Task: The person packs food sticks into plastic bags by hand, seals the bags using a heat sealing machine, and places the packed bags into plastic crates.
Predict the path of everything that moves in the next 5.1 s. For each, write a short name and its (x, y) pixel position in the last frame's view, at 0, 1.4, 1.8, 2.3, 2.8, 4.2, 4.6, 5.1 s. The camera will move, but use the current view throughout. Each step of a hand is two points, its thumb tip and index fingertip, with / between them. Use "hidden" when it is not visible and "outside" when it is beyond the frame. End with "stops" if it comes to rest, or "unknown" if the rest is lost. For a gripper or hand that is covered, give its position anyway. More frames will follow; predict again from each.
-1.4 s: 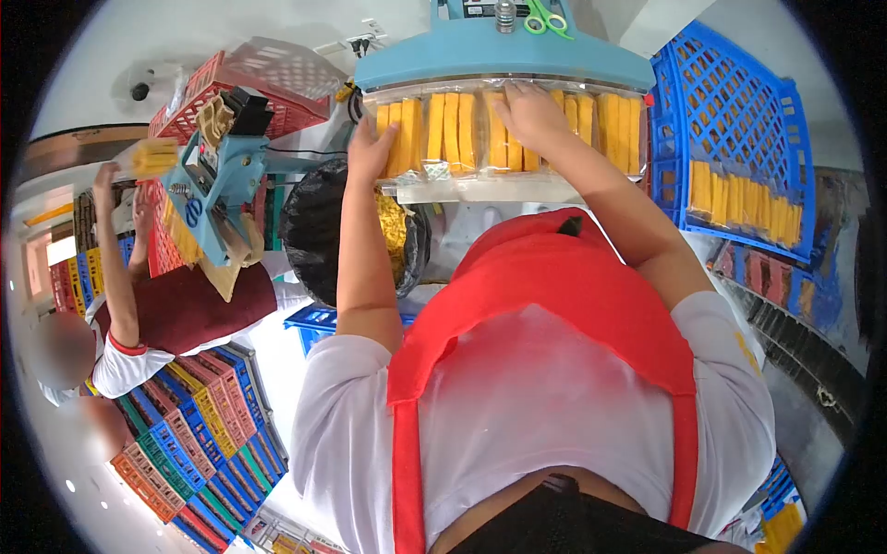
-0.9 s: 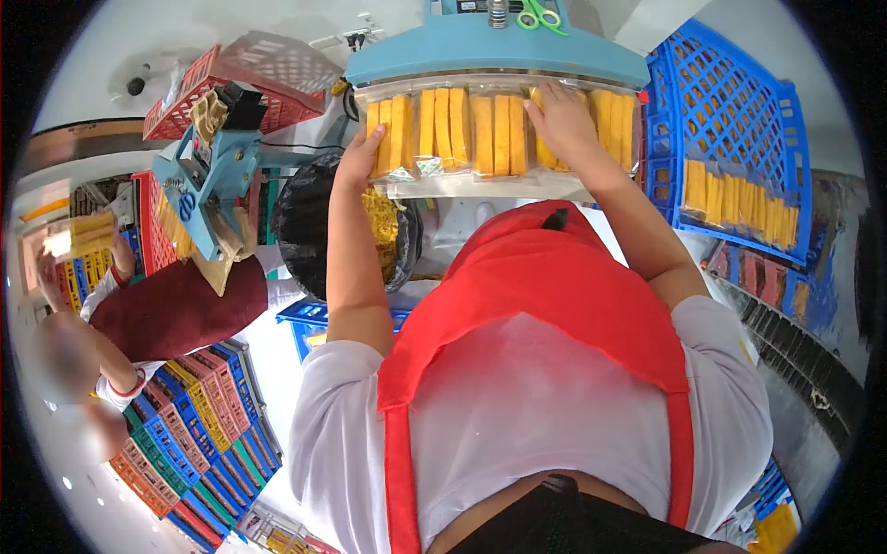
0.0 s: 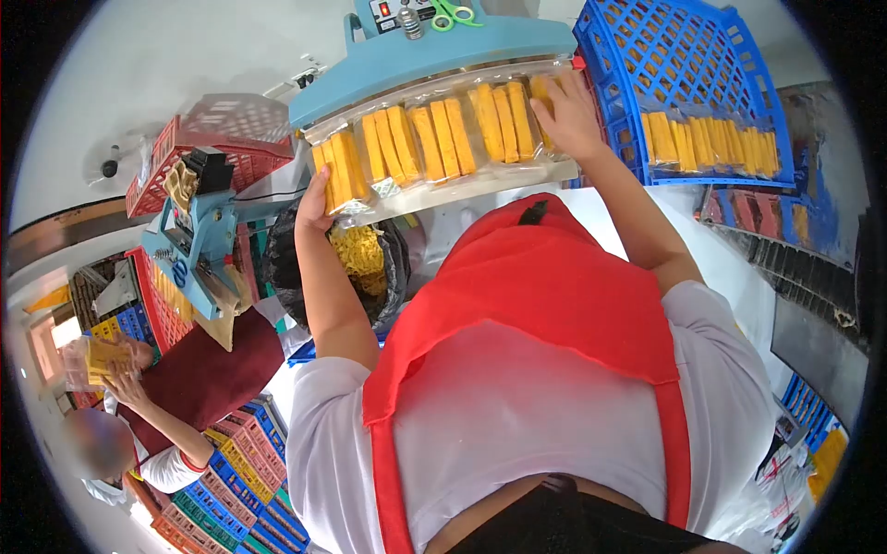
stack of bagged yellow sticks: (360, 161) (356, 211) (577, 145) (642, 66) (654, 76) (642, 71) stops
stack of bagged yellow sticks: (527, 116) (432, 169) (686, 108) (668, 73) (675, 72) (675, 79) stops
clear bag of yellow sticks: (443, 137) (443, 137) (443, 137) (443, 137) (443, 137) (526, 119) (693, 99) (703, 88)
left hand: (327, 167)/(340, 162) (348, 163)/(368, 155) (591, 91)/(583, 85) (650, 41)/(649, 50) (681, 55)/(663, 46) (521, 117)/(500, 108) (681, 137)/(672, 111) (569, 332)/(562, 335)
right hand: (538, 105)/(547, 77) (435, 140)/(427, 125) (720, 106)/(687, 83) (685, 63)/(669, 62) (694, 65)/(683, 59) (541, 130)/(538, 106) (697, 117)/(692, 85) (712, 94)/(709, 87)

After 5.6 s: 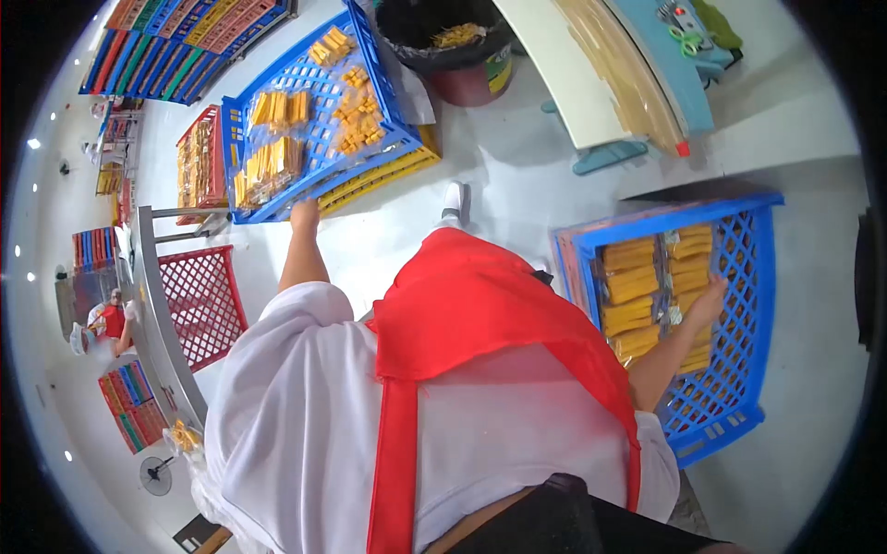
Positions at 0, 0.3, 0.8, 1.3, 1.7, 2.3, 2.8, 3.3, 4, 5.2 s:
clear bag of yellow sticks: (356, 83) (356, 83) (356, 76) (314, 33) outside outside outside outside outside outside
left hand: (312, 196)/(318, 209) (310, 117)/(308, 117) (355, 79)/(353, 79) (301, 16)/(305, 18) outside outside outside outside outside outside
right hand: (718, 279)/(718, 272) (685, 185)/(703, 188) (606, 113)/(625, 114) (555, 1)/outside outside outside outside outside outside outside

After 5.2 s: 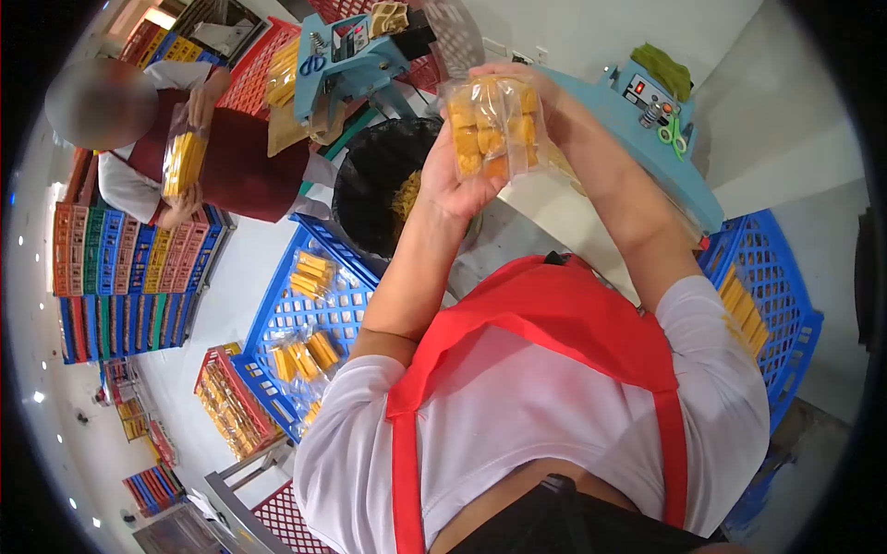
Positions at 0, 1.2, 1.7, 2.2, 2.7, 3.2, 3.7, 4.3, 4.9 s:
clear bag of yellow sticks: (492, 127) (393, 103) (387, 183) (435, 208) (527, 121) (564, 145) (567, 153) (576, 198) (571, 211)
left hand: (449, 107)/(495, 94) (322, 137)/(264, 109) (334, 179)/(391, 158) (418, 205)/(439, 197) (532, 145)/(504, 96) (550, 148)/(544, 127) (551, 163)/(550, 161) (568, 145)/(571, 150) (563, 167)/(550, 142)
right hand: (476, 71)/(459, 91) (429, 96)/(397, 102) (391, 114)/(366, 122) (417, 196)/(414, 184) (542, 141)/(558, 96) (585, 155)/(579, 147) (586, 179)/(584, 178) (602, 149)/(599, 150) (589, 168)/(597, 135)

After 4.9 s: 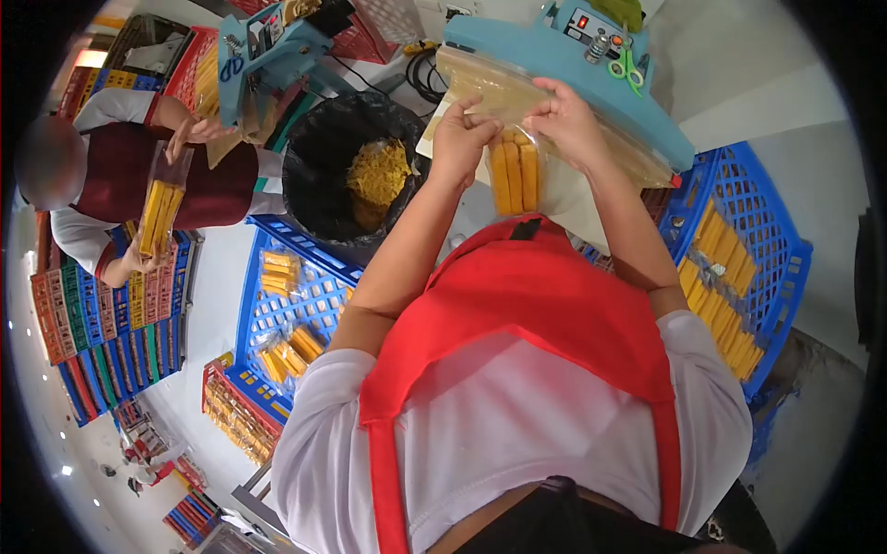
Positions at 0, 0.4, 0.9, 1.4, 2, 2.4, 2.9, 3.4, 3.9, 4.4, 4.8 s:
clear bag of yellow sticks: (514, 169) (515, 180) (521, 155) (538, 180) (532, 182) (522, 185) (522, 182) (534, 174) (502, 116) (491, 108) (469, 99)
left hand: (497, 122)/(480, 97) (493, 128)/(487, 113) (505, 114)/(492, 90) (507, 148)/(522, 148) (522, 142)/(532, 131) (511, 143)/(517, 133) (502, 145)/(505, 133) (522, 144)/(520, 127) (501, 75)/(501, 72) (486, 67)/(485, 63) (452, 123)/(435, 104)
right hand: (527, 120)/(534, 80) (532, 128)/(530, 93) (544, 115)/(547, 87) (553, 124)/(553, 110) (542, 118)/(541, 108) (524, 144)/(523, 147) (530, 136)/(526, 143) (557, 129)/(553, 134) (540, 89)/(543, 89) (504, 99)/(523, 93) (480, 91)/(505, 83)

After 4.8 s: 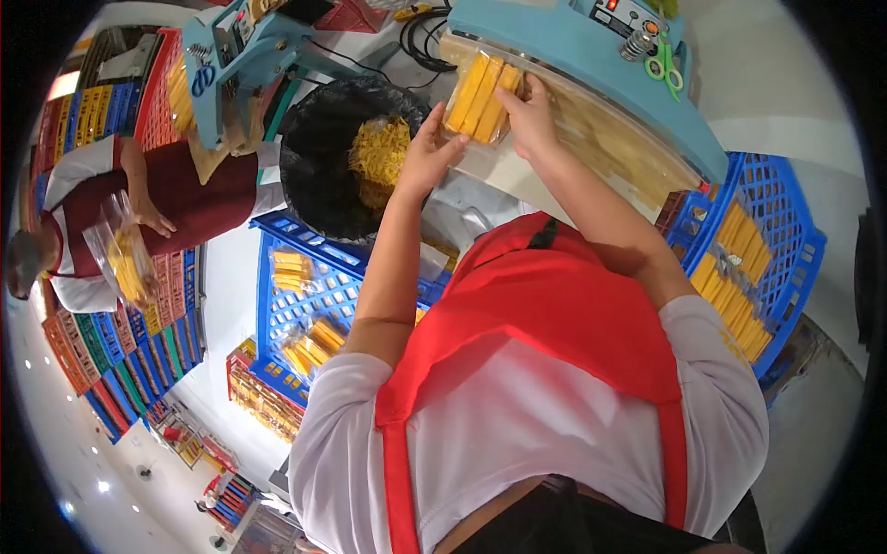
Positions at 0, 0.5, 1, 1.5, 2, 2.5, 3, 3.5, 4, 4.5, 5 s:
clear bag of yellow sticks: hidden hidden (369, 315) (369, 315) (374, 308) (337, 354) (351, 259) (500, 74) (598, 116) (635, 108) (658, 130)
left hand: (467, 135)/(444, 106) (460, 130)/(446, 103) (416, 173)/(413, 164) (380, 339)/(372, 348) (388, 333)/(391, 326) (325, 364)/(324, 363) (270, 339)/(269, 329) (525, 319)/(148, 336) (660, 291)/(669, 164) (680, 226)/(628, 75) (706, 251)/(640, 88)
right hand: (496, 89)/(523, 74) (487, 84)/(511, 67) (518, 110)/(530, 96) (435, 226)/(431, 214) (435, 252)/(430, 240) (450, 235)/(444, 221) (431, 166)/(407, 187) (662, 183)/(557, 124) (718, 178)/(639, 167) (736, 198)/(676, 150) (726, 258)/(723, 164)

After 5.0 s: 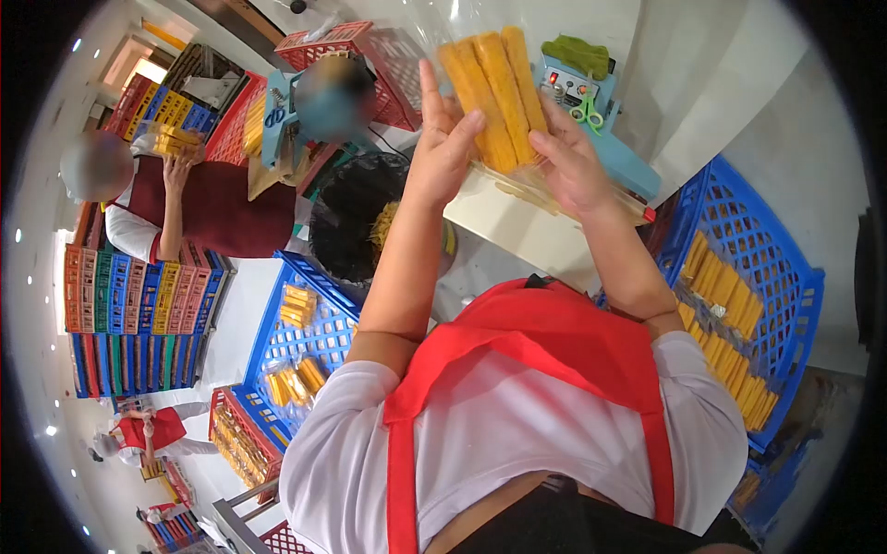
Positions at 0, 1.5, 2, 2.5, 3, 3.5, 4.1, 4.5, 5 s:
clear bag of yellow sticks: (495, 101) (497, 188) (533, 176) (523, 219) (518, 215) (523, 208) (527, 227) (532, 233) (544, 223)
left hand: (479, 109)/(435, 64) (465, 190)/(478, 147) (510, 178)/(514, 159) (511, 171)/(522, 176) (505, 171)/(510, 158) (513, 166)/(512, 158) (528, 189)/(541, 184) (538, 199)/(556, 195) (517, 170)/(531, 156)
right hand: (534, 133)/(519, 91) (552, 110)/(537, 85) (549, 182)/(543, 162) (546, 184)/(541, 184) (536, 172)/(535, 173) (547, 172)/(559, 155) (550, 196)/(548, 188) (548, 208)/(542, 200) (560, 186)/(557, 183)

